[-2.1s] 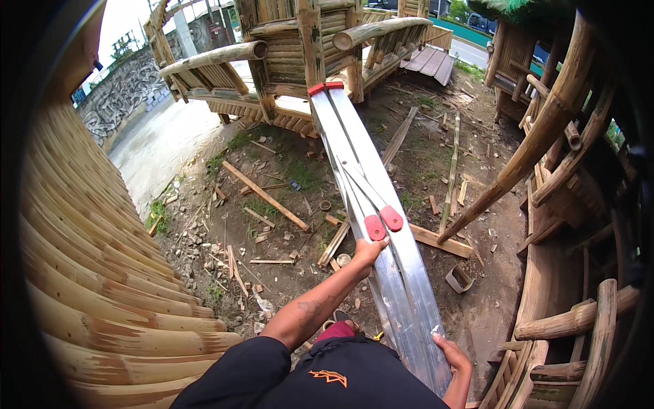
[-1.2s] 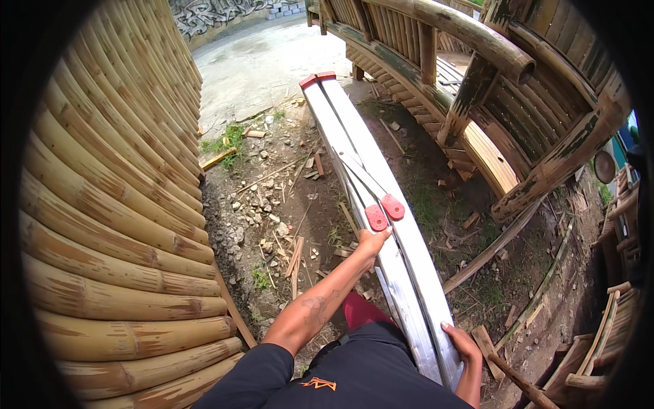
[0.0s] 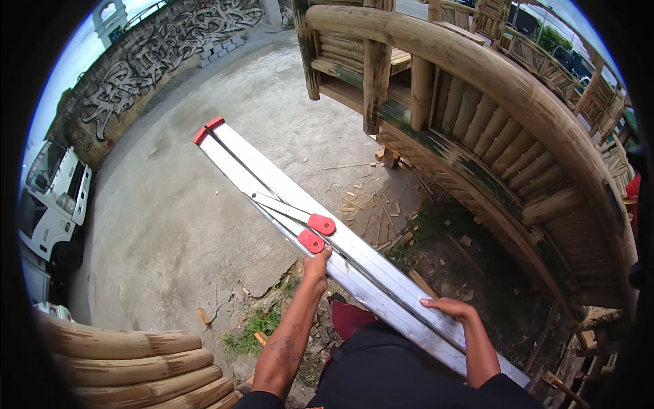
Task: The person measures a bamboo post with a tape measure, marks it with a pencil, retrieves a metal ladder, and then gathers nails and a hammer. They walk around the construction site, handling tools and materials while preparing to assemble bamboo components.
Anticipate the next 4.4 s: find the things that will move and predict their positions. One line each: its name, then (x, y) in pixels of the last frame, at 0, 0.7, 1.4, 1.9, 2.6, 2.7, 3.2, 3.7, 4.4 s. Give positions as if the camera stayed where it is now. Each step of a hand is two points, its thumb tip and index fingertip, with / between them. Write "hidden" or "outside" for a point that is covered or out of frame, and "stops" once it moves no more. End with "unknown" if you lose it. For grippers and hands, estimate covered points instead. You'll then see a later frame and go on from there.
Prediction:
folding aluminum stepladder: (327, 243) (227, 69) (287, 33) (331, 28) (402, 25) (413, 25) (475, 43) (508, 44) (513, 47)
left hand: (329, 246)/(327, 245) (240, 96)/(244, 99) (294, 60)/(296, 63) (341, 59)/(342, 64) (407, 63)/(408, 68) (419, 61)/(420, 65) (477, 80)/(478, 85) (508, 73)/(507, 77) (508, 73)/(507, 78)
right hand: (422, 301)/(425, 307) (269, 114)/(282, 139) (293, 73)/(295, 92) (307, 75)/(301, 93) (366, 61)/(358, 71) (378, 58)/(370, 69) (441, 70)/(434, 77) (489, 73)/(476, 77) (503, 75)/(497, 76)

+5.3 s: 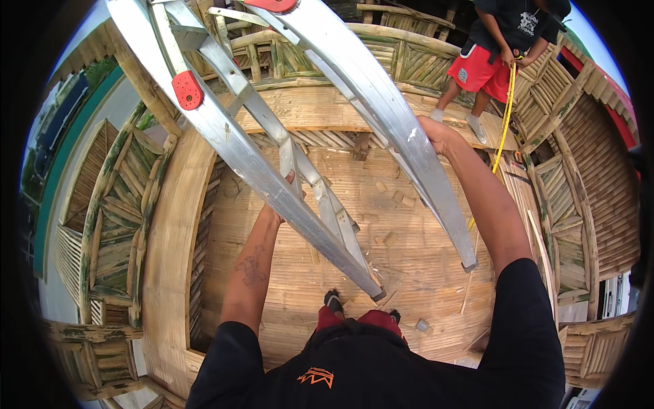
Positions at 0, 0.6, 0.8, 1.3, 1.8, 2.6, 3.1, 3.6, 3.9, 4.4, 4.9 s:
folding aluminum stepladder: (286, 112) (366, 98) (369, 120) (358, 168) (334, 153) (404, 178) stops
left hand: (293, 171)/(295, 181) (264, 182)/(254, 183) (274, 193)/(265, 194) (285, 216)/(284, 209) (434, 186)/(411, 153) (491, 327)/(493, 326) (516, 383)/(514, 384) outside outside (537, 405)/(537, 404) (555, 379)/(554, 378)
right hand: (397, 118)/(389, 130) (460, 203)/(455, 205) (461, 216)/(457, 217) (454, 232)/(450, 236) (455, 248)/(454, 248) (472, 350)/(470, 346) (479, 405)/(479, 402) outside outside outside (551, 386)/(551, 385)

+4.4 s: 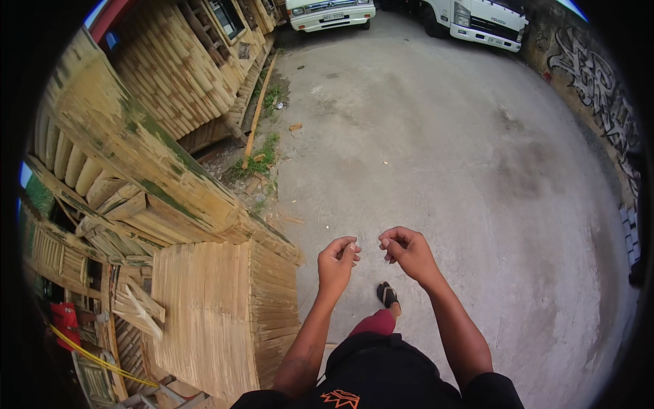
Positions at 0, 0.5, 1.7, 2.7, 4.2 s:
left hand: (353, 245)/(355, 239) (337, 137)/(338, 139) (153, 173)/(155, 174) (114, 199)/(116, 200) (124, 263)/(124, 266)
right hand: (384, 241)/(382, 241) (351, 146)/(349, 149) (172, 150)/(172, 152) (126, 187)/(127, 189) (120, 250)/(121, 251)

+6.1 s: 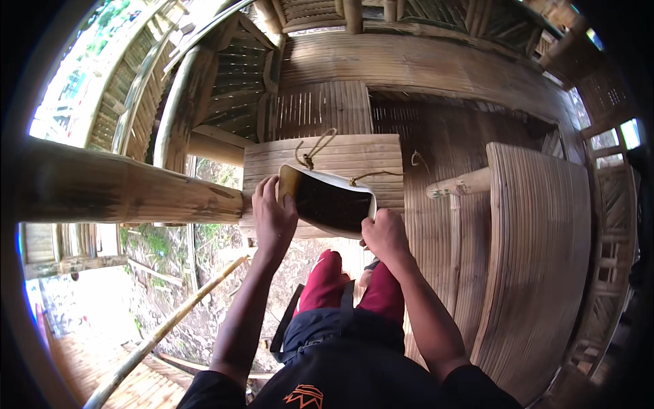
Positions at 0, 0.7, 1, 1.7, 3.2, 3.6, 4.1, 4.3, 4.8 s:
white plastic nail container with rope: (327, 201) (275, 266) (333, 331) hidden (360, 402) outside (352, 402) (357, 372) outside
left hand: (291, 193)/(284, 179) (300, 259)/(299, 261) (342, 328)/(341, 333) (393, 330)/(396, 333) (374, 387)/(371, 388) (383, 389)/(382, 391) (357, 371)/(355, 378) (379, 348)/(372, 353) (342, 369)/(341, 375)
right hand: (374, 221)/(378, 232) (382, 258)/(387, 262) (415, 252)/(413, 253) (445, 304)/(443, 307) (473, 209)/(481, 218) (480, 182)/(491, 192) (364, 236)/(382, 243) (375, 200)/(392, 209) (337, 306)/(343, 303)

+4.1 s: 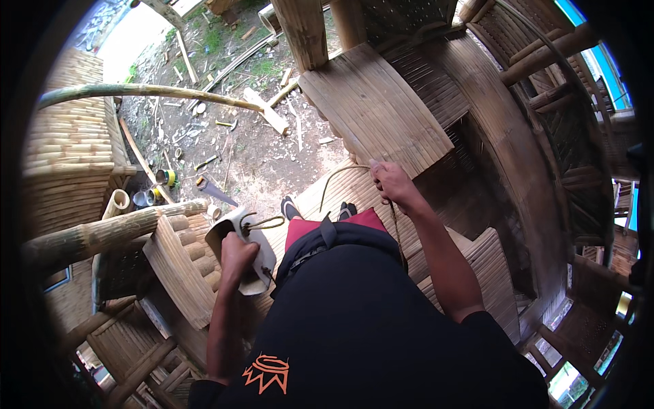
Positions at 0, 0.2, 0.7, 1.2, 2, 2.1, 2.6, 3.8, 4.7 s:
white plastic nail container with rope: (241, 248) (278, 226) (239, 227) (224, 220) (226, 220) (231, 215) (269, 200) (248, 260) (273, 238)
left hand: (256, 245)/(248, 249) (289, 245)/(281, 244) (252, 230)/(244, 235) (231, 212)/(226, 216) (238, 210)/(231, 215) (249, 202)/(241, 208) (291, 220)/(285, 212) (302, 222)/(299, 221) (356, 223)/(352, 231)
right hand: (375, 161)/(379, 178) (402, 156)/(403, 173) (309, 177)/(312, 183) (315, 156)/(319, 159) (265, 210)/(269, 203) (252, 220)/(258, 201) (420, 200)/(403, 209) (397, 132)/(394, 157) (384, 243)/(379, 237)

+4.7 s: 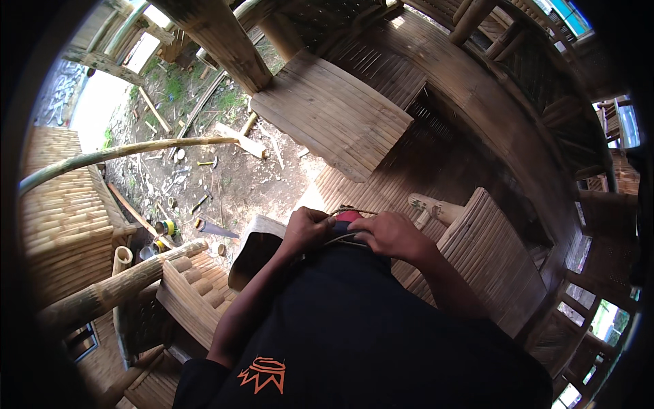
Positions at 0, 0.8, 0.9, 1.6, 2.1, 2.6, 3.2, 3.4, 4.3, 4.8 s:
white plastic nail container with rope: (257, 254) (254, 245) (252, 244) (247, 242) (248, 248) (246, 241) (244, 248) (247, 248) (232, 264) (231, 269)
left hand: (332, 220)/(331, 229) (328, 204)/(327, 212) (327, 202)/(326, 211) (323, 200)/(321, 205) (324, 212)/(321, 211) (323, 206)/(321, 208) (320, 215)/(313, 218) (322, 223)/(317, 223) (295, 233)/(295, 232) (293, 223)/(294, 233)
right hand: (361, 231)/(356, 227) (357, 209)/(347, 208) (349, 220)/(340, 217) (339, 148)/(335, 153) (331, 191)/(334, 191) (345, 196)/(339, 182) (330, 182)/(326, 195) (301, 160)/(300, 166) (219, 109)/(213, 116) (287, 198)/(279, 196)

